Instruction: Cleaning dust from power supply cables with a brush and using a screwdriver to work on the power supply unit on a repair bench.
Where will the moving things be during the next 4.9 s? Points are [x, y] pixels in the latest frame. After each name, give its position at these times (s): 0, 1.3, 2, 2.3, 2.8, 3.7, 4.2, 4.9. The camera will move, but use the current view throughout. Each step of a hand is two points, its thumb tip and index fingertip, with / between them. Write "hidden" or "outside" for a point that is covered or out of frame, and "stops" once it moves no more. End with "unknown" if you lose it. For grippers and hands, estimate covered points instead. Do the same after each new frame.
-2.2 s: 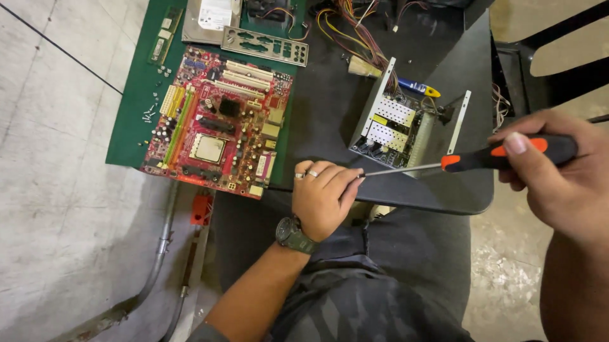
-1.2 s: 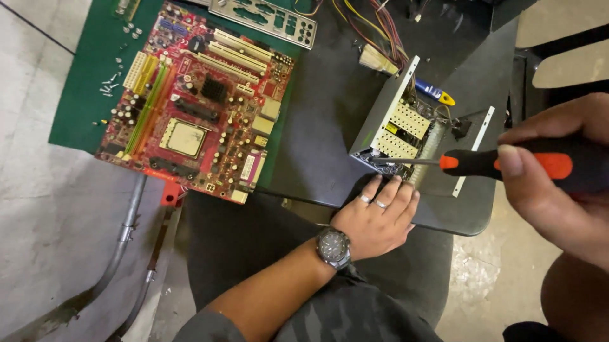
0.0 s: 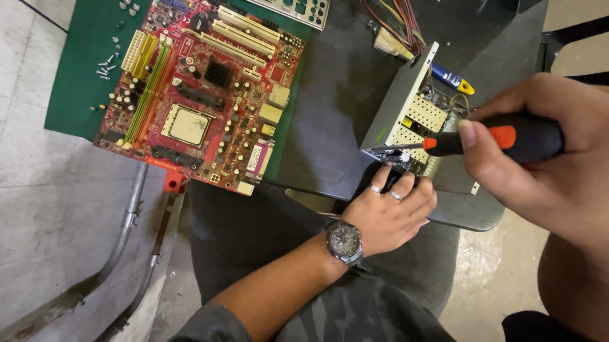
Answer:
orange and black screwdriver: [457, 143] [458, 136] [456, 134] [450, 146] [438, 135] [453, 136] stops
open power supply unit with cables: [425, 122] [424, 120] [426, 121] [422, 118] [451, 170] [462, 179] [460, 168] [450, 164]
left hand: [425, 218]/[431, 190] [426, 216]/[431, 188] [429, 219]/[434, 190] [429, 220]/[433, 189] [431, 160]/[428, 121] [473, 157]/[453, 135] [483, 153]/[432, 154] [465, 153]/[430, 157]
right hand: [457, 128]/[475, 124] [484, 148]/[498, 103] [463, 108]/[562, 134] [438, 165]/[524, 137] [434, 125]/[512, 109] [469, 134]/[509, 108] [465, 99]/[549, 123] [487, 146]/[482, 102]

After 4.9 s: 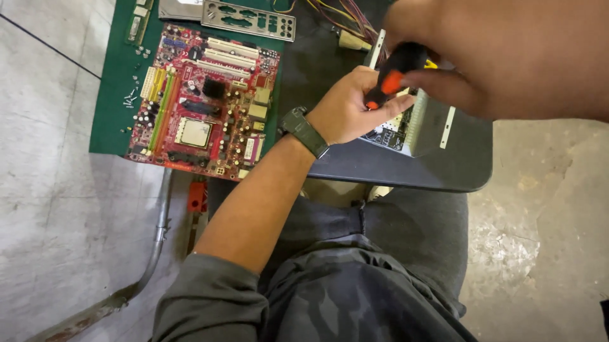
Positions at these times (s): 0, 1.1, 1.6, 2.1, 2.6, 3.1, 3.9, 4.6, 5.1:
orange and black screwdriver: [388, 83] [384, 91] [394, 78] [392, 84] [392, 87] [390, 77] [404, 69] outside [523, 2]
open power supply unit with cables: [402, 116] [404, 113] [407, 112] [408, 113] [406, 115] [403, 116] [407, 129] [427, 98] [416, 96]
left hand: [411, 104]/[386, 115] [412, 103]/[388, 115] [413, 103]/[398, 112] [411, 108]/[372, 115] [414, 108]/[387, 117] [414, 103]/[393, 113] [401, 105]/[393, 108] [427, 103]/[390, 121] [413, 111]/[380, 130]
right hand: [412, 86]/[401, 54] [387, 71]/[410, 39] [418, 80]/[414, 46] [394, 59]/[462, 55] [399, 69]/[455, 51] [417, 84]/[430, 54] [401, 88]/[415, 53] outside [573, 7]/outside

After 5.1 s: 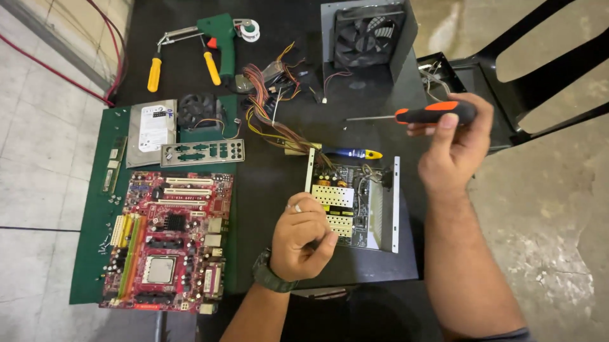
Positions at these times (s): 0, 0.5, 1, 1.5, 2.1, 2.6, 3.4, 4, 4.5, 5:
orange and black screwdriver: [414, 116] [423, 114] [410, 121] [407, 121] [408, 123] [409, 144] [422, 133] [423, 142] [423, 144] [396, 144]
small screw: [344, 127] [328, 117] [316, 135] [318, 142] [317, 144] [318, 145] [319, 146] hidden hidden [299, 162]
left hand: [337, 231]/[316, 250] [296, 231]/[307, 238] [316, 147]/[312, 123] [314, 155]/[316, 154] [315, 157]/[315, 151] [308, 160]/[306, 160] [316, 158]/[312, 164] [318, 177]/[311, 178] [318, 184]/[305, 187] [305, 174]/[300, 172]
right hand: [455, 120]/[451, 99] [484, 112]/[469, 101] [476, 111]/[446, 104] [475, 108]/[443, 103] [478, 107]/[448, 102] [469, 125]/[450, 117] [496, 124]/[468, 115] [500, 127]/[464, 119] [495, 127]/[463, 118] [449, 110]/[437, 136]

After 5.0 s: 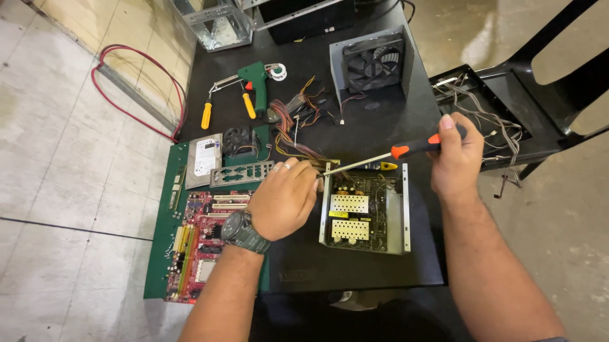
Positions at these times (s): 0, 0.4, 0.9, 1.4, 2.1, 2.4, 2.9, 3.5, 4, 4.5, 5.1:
orange and black screwdriver: [402, 151] [397, 164] [400, 162] [378, 166] [391, 147] [399, 141] [438, 127] [429, 136] [431, 137] [432, 142] [436, 144]
open power supply unit with cables: [364, 210] [364, 210] [364, 210] [364, 210] [364, 210] [364, 210] [359, 207] [322, 223] [321, 223] [323, 221] [327, 221]
small screw: [321, 175] [317, 191] [318, 190] [305, 194] [317, 184] [328, 165] [368, 142] [364, 165] [362, 168] [359, 182] [365, 186]
left hand: [317, 181]/[315, 179] [316, 194]/[315, 190] [319, 195]/[316, 195] [300, 195]/[291, 207] [319, 185]/[326, 173] [306, 187]/[299, 152] [403, 248]/[391, 216] [308, 277]/[319, 259] [323, 170]/[314, 172] [352, 163]/[334, 172] [359, 161]/[324, 166]
right hand: [446, 116]/[440, 140] [443, 133]/[437, 148] [449, 129]/[444, 146] [413, 155]/[416, 141] [428, 117]/[419, 136] [445, 111]/[429, 127] [487, 108]/[455, 118] [475, 111]/[443, 119] [480, 112]/[448, 121] [488, 110]/[455, 115] [491, 110]/[460, 121]

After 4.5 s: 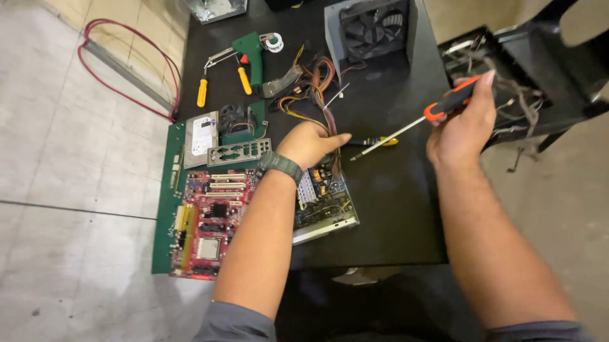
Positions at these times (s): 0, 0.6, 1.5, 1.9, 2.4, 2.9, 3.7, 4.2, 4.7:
orange and black screwdriver: [431, 114] [434, 117] [419, 125] [423, 127] [422, 126] [416, 132] [390, 147] [375, 151] [348, 156]
small screw: [353, 159] [358, 163] [363, 164] [368, 168] hidden hidden hidden hidden hidden
left hand: [346, 139]/[329, 149] [353, 137]/[315, 143] [358, 137]/[317, 147] [357, 144]/[318, 152] [362, 158]/[342, 166] [352, 157]/[338, 168] [344, 156]/[352, 159] [344, 153]/[356, 154] [345, 148]/[347, 154]
right hand: [494, 76]/[457, 83] [496, 75]/[462, 90] [460, 92]/[444, 94] [460, 94]/[444, 96] [461, 93]/[443, 95] [448, 103]/[433, 99] [379, 149]/[391, 124] [359, 161]/[373, 129] [340, 174]/[342, 137]

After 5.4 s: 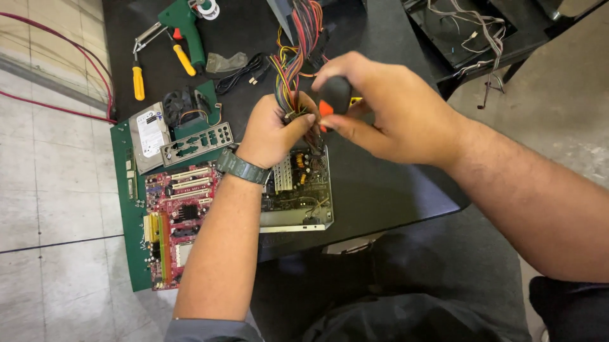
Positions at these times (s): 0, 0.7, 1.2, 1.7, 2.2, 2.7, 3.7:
orange and black screwdriver: [331, 103] [322, 132] [325, 118] [314, 112] [329, 110] [336, 108] hidden
open power supply unit with cables: [295, 188] [305, 193] [283, 186] [287, 187] [283, 185] [282, 185] [278, 192]
left hand: [312, 118]/[314, 123] [306, 159]/[290, 173] [370, 214]/[328, 181] [372, 215]/[340, 189] [373, 210]/[340, 190] [373, 209]/[340, 191] [373, 204]/[341, 194]
right hand: [325, 123]/[321, 88] [325, 152]/[315, 124] [325, 138]/[310, 123] [306, 127]/[315, 75] [344, 120]/[332, 72] [344, 115]/[340, 76] [281, 73]/[321, 76]

